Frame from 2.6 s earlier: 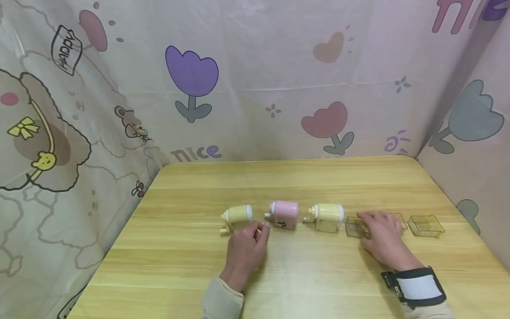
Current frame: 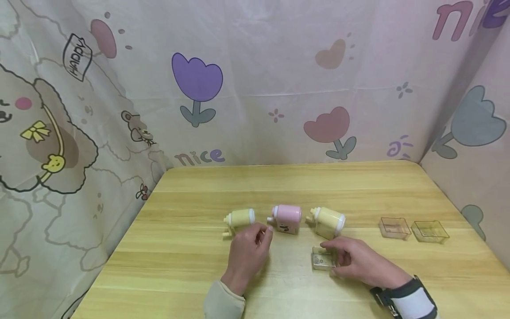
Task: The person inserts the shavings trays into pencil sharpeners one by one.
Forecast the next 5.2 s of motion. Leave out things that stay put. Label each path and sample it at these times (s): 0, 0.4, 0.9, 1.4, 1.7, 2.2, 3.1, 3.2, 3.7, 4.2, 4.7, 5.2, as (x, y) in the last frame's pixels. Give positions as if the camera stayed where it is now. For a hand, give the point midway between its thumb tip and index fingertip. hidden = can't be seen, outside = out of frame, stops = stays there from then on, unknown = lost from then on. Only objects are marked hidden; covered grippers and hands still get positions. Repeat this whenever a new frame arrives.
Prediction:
yellow pencil sharpener: (241, 219) (241, 219) (243, 221) (250, 228) (270, 237) stops
clear gray shavings tray: (324, 258) (324, 258) (324, 257) (325, 257) (324, 256) (324, 257) (318, 251) (314, 251) (310, 247) (308, 246) (305, 246) (302, 246)
left hand: (264, 235) (252, 219) (241, 226) (251, 231) (269, 239) stops
right hand: (323, 262) (323, 261) (323, 262) (323, 261) (323, 261) (322, 260) (315, 254) (312, 255) (307, 251) (306, 250) (304, 249) (301, 249)

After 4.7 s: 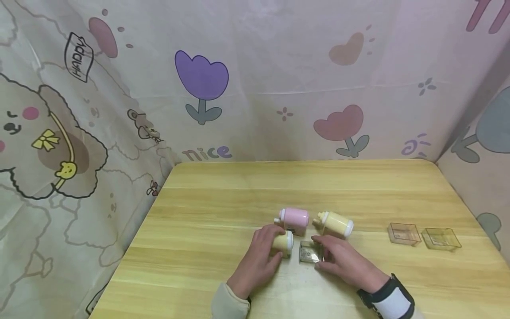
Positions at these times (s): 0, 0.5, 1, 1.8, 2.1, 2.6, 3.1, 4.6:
clear gray shavings tray: (312, 253) (309, 252) (305, 252) (299, 252) (298, 253) stops
right hand: (311, 255) (307, 256) (303, 255) (298, 254) (296, 255) (296, 254) (296, 253) (287, 252)

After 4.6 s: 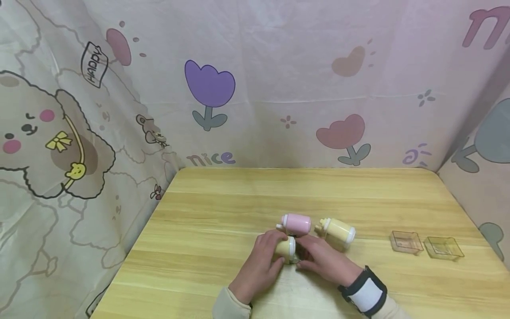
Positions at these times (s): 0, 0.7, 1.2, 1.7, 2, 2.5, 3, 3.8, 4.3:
yellow pencil sharpener: (282, 248) (283, 248) (283, 249) (283, 249) (283, 249) (283, 248) (283, 249) (265, 238) (259, 231)
left hand: (281, 252) (281, 252) (281, 252) (281, 252) (281, 252) (281, 252) (281, 253) (261, 241) (255, 234)
right hand: (290, 257) (285, 255) (285, 255) (284, 252) (283, 253) (282, 253) (281, 254) (307, 262) (337, 262)

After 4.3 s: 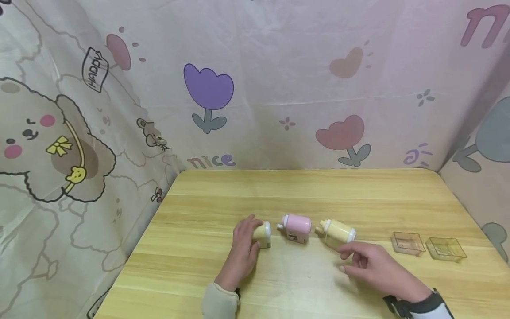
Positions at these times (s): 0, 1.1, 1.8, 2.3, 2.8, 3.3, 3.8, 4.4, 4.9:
clear pink shavings tray: (408, 243) (407, 242) (401, 242) (393, 243) (377, 251) (370, 265) (354, 283) (333, 278) (334, 274)
left hand: (255, 236) (290, 266) (289, 268) (290, 269) (290, 269) (290, 269) (290, 269) (290, 262) (294, 240)
right hand: (337, 264) (394, 240) (402, 243) (395, 245) (378, 257) (372, 270) (356, 287) (333, 283) (332, 278)

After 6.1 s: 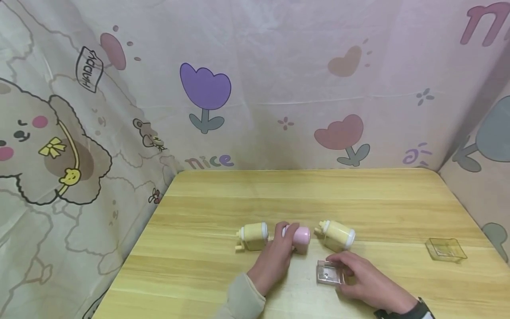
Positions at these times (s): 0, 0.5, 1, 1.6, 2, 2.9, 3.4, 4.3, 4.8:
pink pencil sharpener: (297, 237) (295, 250) (296, 254) stops
clear pink shavings tray: (330, 273) (330, 271) (326, 268) (321, 268) (318, 267) (316, 266) (316, 265) (313, 263) (312, 264)
left hand: (293, 237) (290, 251) (292, 254) stops
right hand: (328, 278) (327, 276) (325, 271) (321, 271) (317, 271) (316, 269) (315, 268) (311, 266) (309, 266)

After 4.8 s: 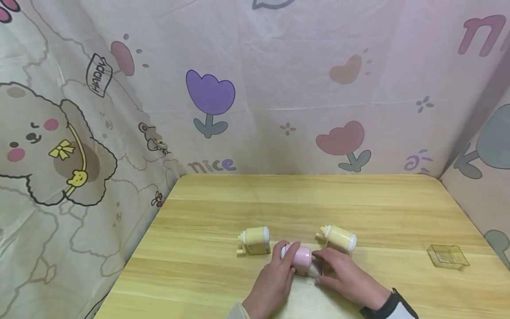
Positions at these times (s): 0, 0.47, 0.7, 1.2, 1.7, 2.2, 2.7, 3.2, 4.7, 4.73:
right hand: (311, 269) (308, 269) (306, 268) (304, 265) (304, 266) (303, 267) (302, 268) stops

